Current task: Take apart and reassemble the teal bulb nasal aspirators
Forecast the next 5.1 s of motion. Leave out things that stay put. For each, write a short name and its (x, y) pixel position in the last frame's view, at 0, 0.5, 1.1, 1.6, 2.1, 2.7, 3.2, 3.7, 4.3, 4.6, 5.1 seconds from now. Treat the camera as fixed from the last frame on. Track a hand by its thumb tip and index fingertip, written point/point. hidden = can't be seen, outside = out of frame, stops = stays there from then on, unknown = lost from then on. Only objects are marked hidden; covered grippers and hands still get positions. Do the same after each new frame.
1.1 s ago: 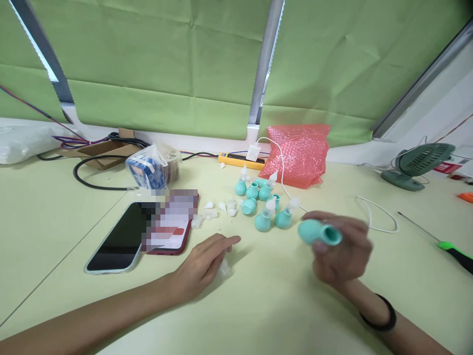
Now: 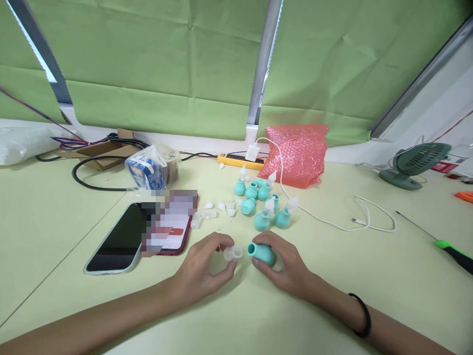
teal rubber bulb: (262, 253) (268, 263) (267, 269) (267, 273) (266, 265) (267, 271) (269, 271) (277, 263) stops
clear plastic connector: (233, 253) (242, 255) (243, 265) (245, 273) (245, 264) (243, 271) (247, 269) (257, 248) (261, 250) (258, 250) (257, 253)
white silicone nozzle tip: (221, 206) (221, 206) (221, 206) (221, 206) (221, 206) hidden hidden (252, 233) (250, 237) (247, 238) (246, 243)
left hand: (232, 259)/(236, 246) (243, 263)/(236, 254) (243, 274)/(239, 271) (245, 280)/(243, 280) (235, 257)/(241, 238) (218, 212)/(227, 210) (217, 212)/(222, 218) (256, 231)/(254, 231) (249, 246)/(256, 235) (248, 248)/(253, 239) (249, 256)/(253, 247)
right hand: (257, 260)/(255, 247) (257, 270)/(253, 256) (249, 284)/(253, 266) (252, 296)/(254, 278) (250, 275)/(251, 261) (252, 284)/(254, 263) (254, 279)/(255, 264) (260, 260)/(261, 258) (262, 258)/(263, 259) (259, 258)/(259, 259) (258, 261)/(260, 261)

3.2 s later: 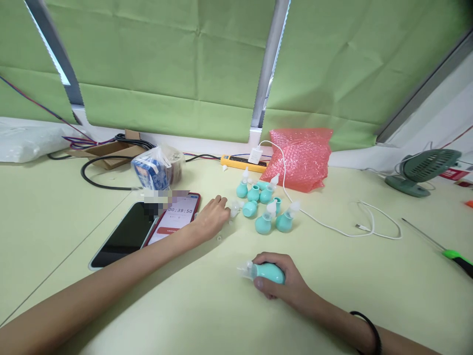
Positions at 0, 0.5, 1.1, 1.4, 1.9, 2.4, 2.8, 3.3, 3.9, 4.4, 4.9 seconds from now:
teal rubber bulb: (269, 273) (277, 265) (279, 266) (279, 266) (278, 268) (276, 271) (277, 271) (266, 249) (220, 198) (258, 258) (214, 189)
clear plastic connector: (247, 270) (257, 250) (262, 252) (259, 252) (258, 255) (258, 260) (258, 259) (255, 227) (220, 182) (255, 221) (217, 181)
white silicone nozzle tip: hidden (253, 235) (251, 239) (248, 240) (246, 245) (246, 251) (247, 251) (246, 216) (219, 171) (253, 201) (217, 177)
left hand: (219, 213)/(224, 219) (257, 233)/(255, 233) (250, 248)/(257, 237) (249, 249)/(254, 241) (249, 257)/(253, 249) (248, 266)/(253, 256) (250, 264)/(253, 256) (256, 229)/(257, 219) (224, 180)/(219, 164) (255, 215)/(259, 201) (216, 182)/(217, 177)
right hand: (254, 281)/(255, 266) (260, 261)/(261, 260) (263, 260)/(263, 261) (259, 260)/(260, 261) (259, 263)/(260, 263) (260, 269)/(260, 262) (259, 268)/(260, 262) (263, 263)/(259, 240) (259, 261)/(255, 248) (264, 277)/(258, 248) (264, 272)/(258, 250)

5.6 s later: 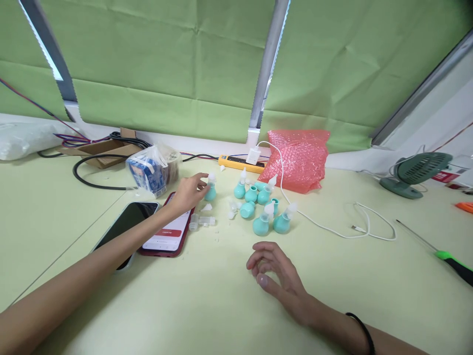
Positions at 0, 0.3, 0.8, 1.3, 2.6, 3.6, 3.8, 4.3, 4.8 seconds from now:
clear plastic connector: (208, 222) (208, 222) (208, 222) hidden (240, 253) (250, 258) stops
left hand: (212, 186)/(212, 178) (209, 187)/(209, 172) (210, 186)/(212, 169) (223, 232)/(226, 227) (262, 265)/(258, 269) (251, 283)/(262, 251) (253, 279)/(263, 252) (258, 275)/(266, 259) (258, 272)/(266, 259)
right hand: (259, 275)/(256, 252) (258, 274)/(255, 253) (258, 274)/(256, 253) (257, 275)/(255, 252) (257, 265)/(255, 263) (261, 262)/(254, 262) (262, 265)/(254, 263) (264, 263)/(258, 264) (263, 263)/(259, 259)

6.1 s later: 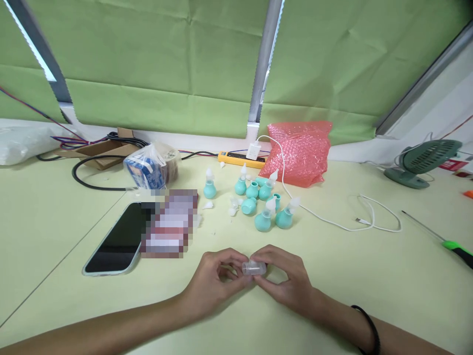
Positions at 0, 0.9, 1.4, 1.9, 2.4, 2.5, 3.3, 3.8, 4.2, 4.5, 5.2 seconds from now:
clear plastic connector: (253, 267) (254, 271) (254, 272) (253, 273) (252, 271) (252, 271) (252, 269) (248, 276) (248, 269) (245, 267) (244, 262)
teal rubber bulb: (277, 200) (277, 200) (277, 200) (277, 200) (277, 200) (277, 200) (277, 200) (277, 200) (277, 200) (277, 200) (305, 192)
left hand: (256, 279)/(254, 269) (256, 282)/(254, 262) (256, 282)/(255, 269) (252, 284)/(253, 272) (252, 282)/(255, 267) (252, 282)/(256, 271) (253, 280)/(254, 262) (260, 291)/(250, 280) (254, 279)/(242, 270) (252, 276)/(246, 259) (251, 274)/(245, 258)
right hand: (256, 273)/(252, 265) (255, 279)/(255, 267) (257, 282)/(255, 266) (255, 283)/(258, 273) (255, 280)/(258, 271) (255, 280)/(258, 272) (258, 275)/(258, 274) (261, 282)/(251, 288) (284, 259)/(291, 248) (314, 201)/(316, 188) (310, 197)/(314, 195)

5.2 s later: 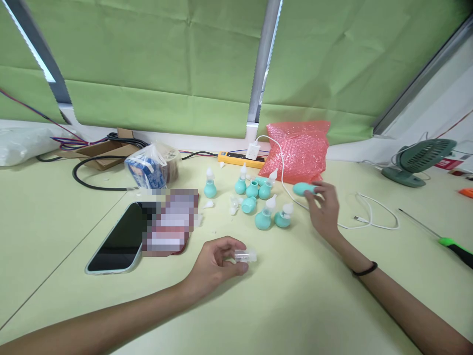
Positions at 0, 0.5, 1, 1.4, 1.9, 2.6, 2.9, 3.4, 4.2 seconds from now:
clear plastic connector: (245, 256) (235, 239) (239, 249) (246, 256) (246, 262) (247, 259) (249, 262) (257, 249) (264, 245)
teal rubber bulb: (304, 189) (265, 285) (263, 252) (269, 261) (269, 266) (269, 265) (269, 266) (276, 262) (279, 263)
white silicone nozzle tip: (233, 211) (233, 211) (233, 211) (233, 211) (233, 211) (233, 211) hidden hidden (255, 234)
teal nasal aspirator with white tip: (284, 217) (285, 253) (274, 230) stops
left hand: (253, 268)/(246, 253) (240, 240)/(239, 238) (248, 254)/(244, 247) (254, 261)/(247, 258) (256, 269)/(252, 266) (248, 266)/(257, 246) (233, 228)/(243, 212) (242, 217)/(242, 216) (256, 236)/(260, 232)
right hand: (309, 194)/(313, 193) (260, 287)/(251, 280) (258, 258)/(253, 244) (264, 262)/(259, 254) (264, 267)/(260, 268) (255, 277)/(253, 268) (254, 275)/(251, 266) (261, 261)/(262, 267) (266, 256)/(270, 269)

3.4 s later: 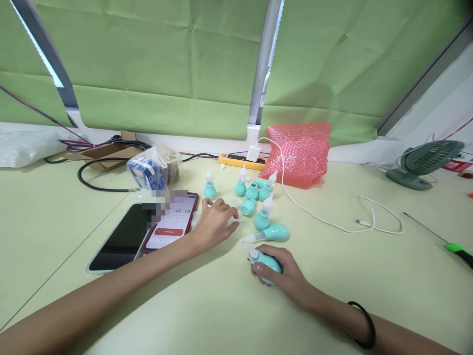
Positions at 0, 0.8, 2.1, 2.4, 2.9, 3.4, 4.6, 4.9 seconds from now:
clear plastic connector: (251, 252) (257, 249) (260, 248) (263, 250) (263, 258) (291, 237) (295, 203) (296, 202)
teal rubber bulb: (269, 266) (272, 267) (271, 266) (273, 271) (273, 280) (283, 252) (288, 213) (288, 212)
white silicone nozzle tip: hidden (248, 238) (252, 235) (255, 237) (255, 244) (294, 229) (301, 196) (301, 195)
left hand: (238, 220)/(238, 219) (249, 240)/(253, 235) (258, 244)/(266, 239) (262, 251)/(270, 242) (261, 261)/(272, 257) (246, 231)/(254, 215) (198, 216)/(203, 220) (193, 221)/(196, 228)
right hand: (253, 265)/(256, 270) (259, 259)/(263, 273) (260, 259)/(262, 270) (262, 261)/(262, 272) (261, 270)/(265, 282) (286, 240)/(277, 241) (292, 208)/(310, 194) (294, 207)/(313, 194)

